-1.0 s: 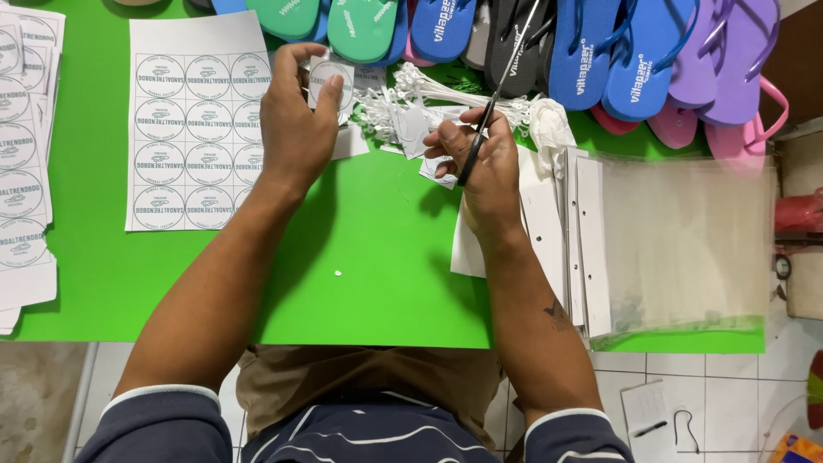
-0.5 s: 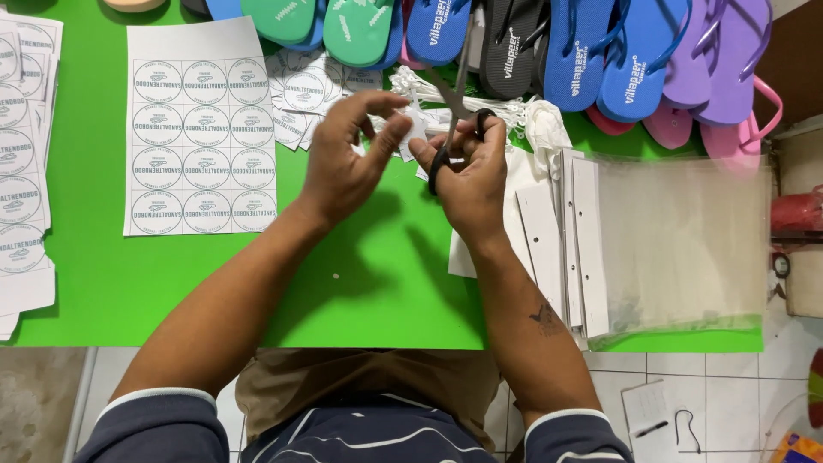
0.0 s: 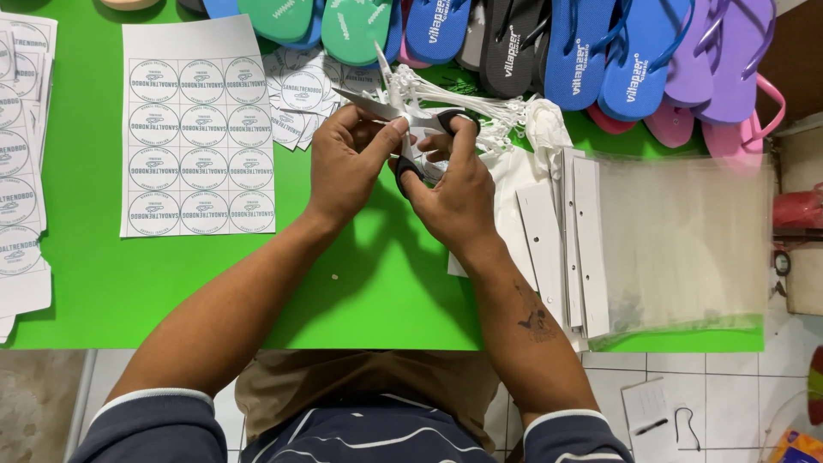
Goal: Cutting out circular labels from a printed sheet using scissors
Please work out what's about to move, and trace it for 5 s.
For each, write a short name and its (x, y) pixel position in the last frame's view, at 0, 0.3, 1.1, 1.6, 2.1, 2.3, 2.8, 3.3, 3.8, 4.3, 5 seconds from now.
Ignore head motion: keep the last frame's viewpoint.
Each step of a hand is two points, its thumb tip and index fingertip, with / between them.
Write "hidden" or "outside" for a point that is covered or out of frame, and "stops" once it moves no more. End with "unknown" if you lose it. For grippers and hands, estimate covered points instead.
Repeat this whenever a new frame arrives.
black-handled scissors: (401, 118) (394, 112) (424, 122) (419, 131) (425, 130) (428, 132) (426, 138) (425, 136) (426, 137) (463, 107) (439, 87)
left hand: (403, 123)/(397, 121) (393, 111)/(382, 109) (430, 129)/(392, 65) (416, 124)/(379, 118) (413, 131)/(373, 138) (409, 138)/(373, 146) (407, 138)/(370, 148) (407, 136)/(372, 146) (408, 137)/(376, 145) (427, 140)/(372, 47) (427, 140)/(425, 142)
right hand: (407, 173)/(443, 128) (406, 172)/(441, 117) (440, 135)/(443, 133) (433, 136)/(448, 130) (439, 138)/(453, 126) (442, 139)/(454, 123) (439, 143)/(452, 142) (438, 142)/(452, 141) (439, 142)/(452, 142) (472, 123)/(476, 131) (448, 120)/(471, 113)

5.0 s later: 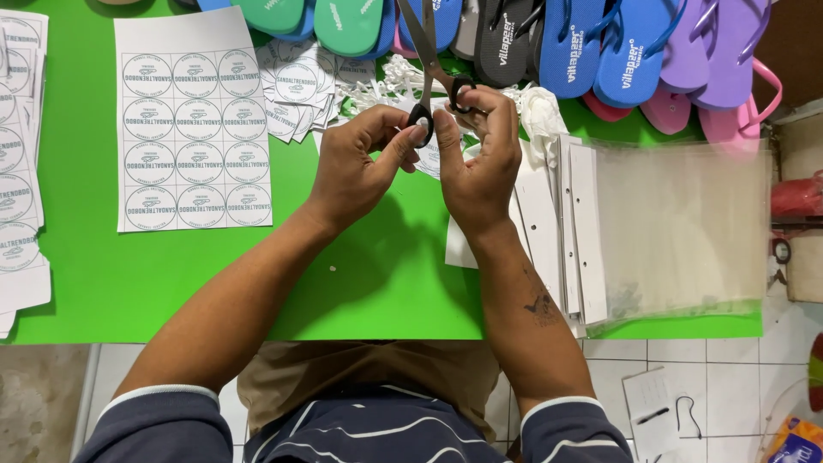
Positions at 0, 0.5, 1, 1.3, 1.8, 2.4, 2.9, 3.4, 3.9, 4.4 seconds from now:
black-handled scissors: (432, 75) (439, 90) (461, 105) (469, 102) (443, 99) (386, 89) (419, 108) (443, 127) (459, 106) (402, 129)
left hand: (421, 129)/(419, 131) (443, 159)/(403, 115) (431, 151)/(402, 100) (369, 104)/(380, 101) (428, 140)/(411, 108) (386, 112)/(398, 120) (405, 128)/(410, 130) (347, 125)/(362, 44) (392, 114)/(401, 103) (412, 120)/(412, 131)
right hand: (441, 108)/(465, 101) (416, 140)/(415, 141) (448, 146)/(412, 135) (452, 114)/(421, 152) (411, 133)/(437, 163) (395, 145)/(441, 107) (437, 111)/(515, 99) (431, 134)/(440, 123) (462, 109)/(455, 121) (412, 131)/(438, 113)

